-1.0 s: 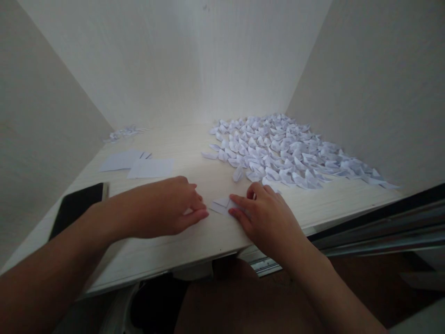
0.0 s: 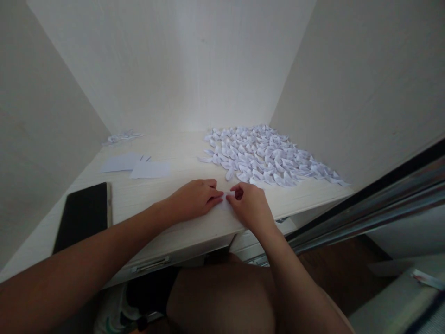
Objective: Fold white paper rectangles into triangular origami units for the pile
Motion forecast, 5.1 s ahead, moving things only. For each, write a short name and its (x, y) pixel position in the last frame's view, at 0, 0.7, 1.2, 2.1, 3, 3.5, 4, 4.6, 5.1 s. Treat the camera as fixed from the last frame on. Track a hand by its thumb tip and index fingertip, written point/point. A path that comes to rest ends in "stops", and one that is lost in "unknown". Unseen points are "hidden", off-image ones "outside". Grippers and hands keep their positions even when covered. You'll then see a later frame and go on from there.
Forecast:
small folded white paper: (227, 197) (222, 198) (223, 197) (223, 208) (224, 214) (228, 208) (218, 206) (209, 198) (190, 176)
right hand: (230, 195)/(230, 192) (229, 204)/(220, 201) (230, 201)/(220, 201) (229, 205)/(222, 193) (221, 228)/(227, 207) (223, 227)/(227, 209) (224, 224)/(225, 207) (218, 197)/(215, 185) (197, 179)/(190, 166)

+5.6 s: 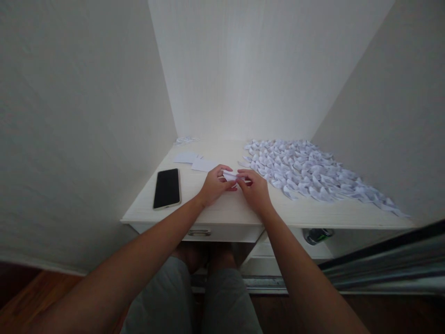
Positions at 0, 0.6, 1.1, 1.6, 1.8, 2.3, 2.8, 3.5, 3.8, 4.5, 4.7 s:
left hand: (240, 182)/(231, 171) (240, 181)/(233, 177) (240, 181)/(234, 177) (239, 178)/(233, 172) (239, 177)/(235, 175) (239, 178)/(234, 175) (240, 180)/(234, 174) (239, 179)/(231, 174) (234, 169)/(232, 175) (234, 172)/(233, 176) (236, 177)/(232, 176)
right hand: (238, 179)/(235, 176) (238, 181)/(233, 179) (239, 179)/(237, 178) (239, 177)/(243, 176) (240, 177)/(240, 177) (241, 179)/(243, 174) (239, 181)/(241, 178) (239, 181)/(240, 186) (241, 179)/(241, 183) (243, 178)/(241, 179) (242, 179)/(241, 179)

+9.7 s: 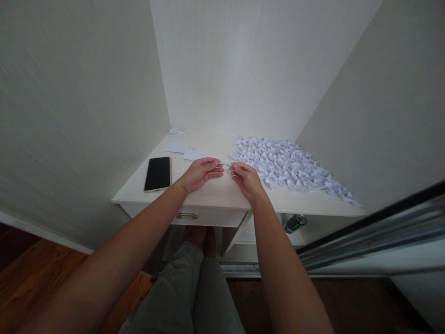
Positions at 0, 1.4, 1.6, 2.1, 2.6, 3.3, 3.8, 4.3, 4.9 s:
small folded white paper: (226, 166) (224, 172) (226, 172) (225, 171) (224, 170) (224, 168) (215, 159) (214, 163) (217, 167)
left hand: (220, 162)/(219, 162) (223, 167)/(222, 166) (223, 167)/(223, 168) (223, 164)/(221, 168) (221, 163)/(218, 168) (220, 159)/(220, 173) (209, 146)/(213, 163) (210, 151)/(203, 171) (218, 160)/(211, 168)
right hand: (232, 166)/(232, 166) (227, 171)/(228, 169) (229, 170)/(230, 169) (228, 171)/(230, 167) (230, 172)/(229, 166) (230, 172)/(230, 165) (222, 158)/(223, 158) (218, 162)/(218, 164) (218, 163)/(219, 165)

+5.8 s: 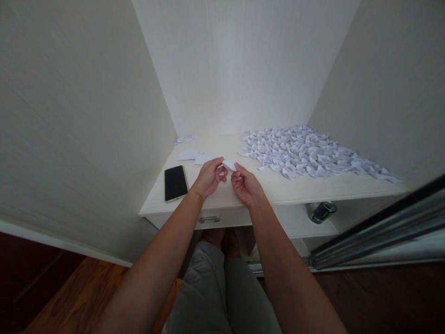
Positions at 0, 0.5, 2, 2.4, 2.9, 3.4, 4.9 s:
left hand: (226, 157)/(224, 163) (233, 162)/(231, 166) (236, 168)/(231, 162) (233, 171)/(230, 165) (235, 173)/(233, 167) (235, 168)/(236, 166) (239, 170)/(232, 166)
right hand: (232, 163)/(238, 165) (239, 164)/(244, 165) (237, 168)/(237, 164) (235, 171)/(234, 166) (235, 173)/(236, 169) (237, 171)/(237, 167) (237, 170)/(237, 167)

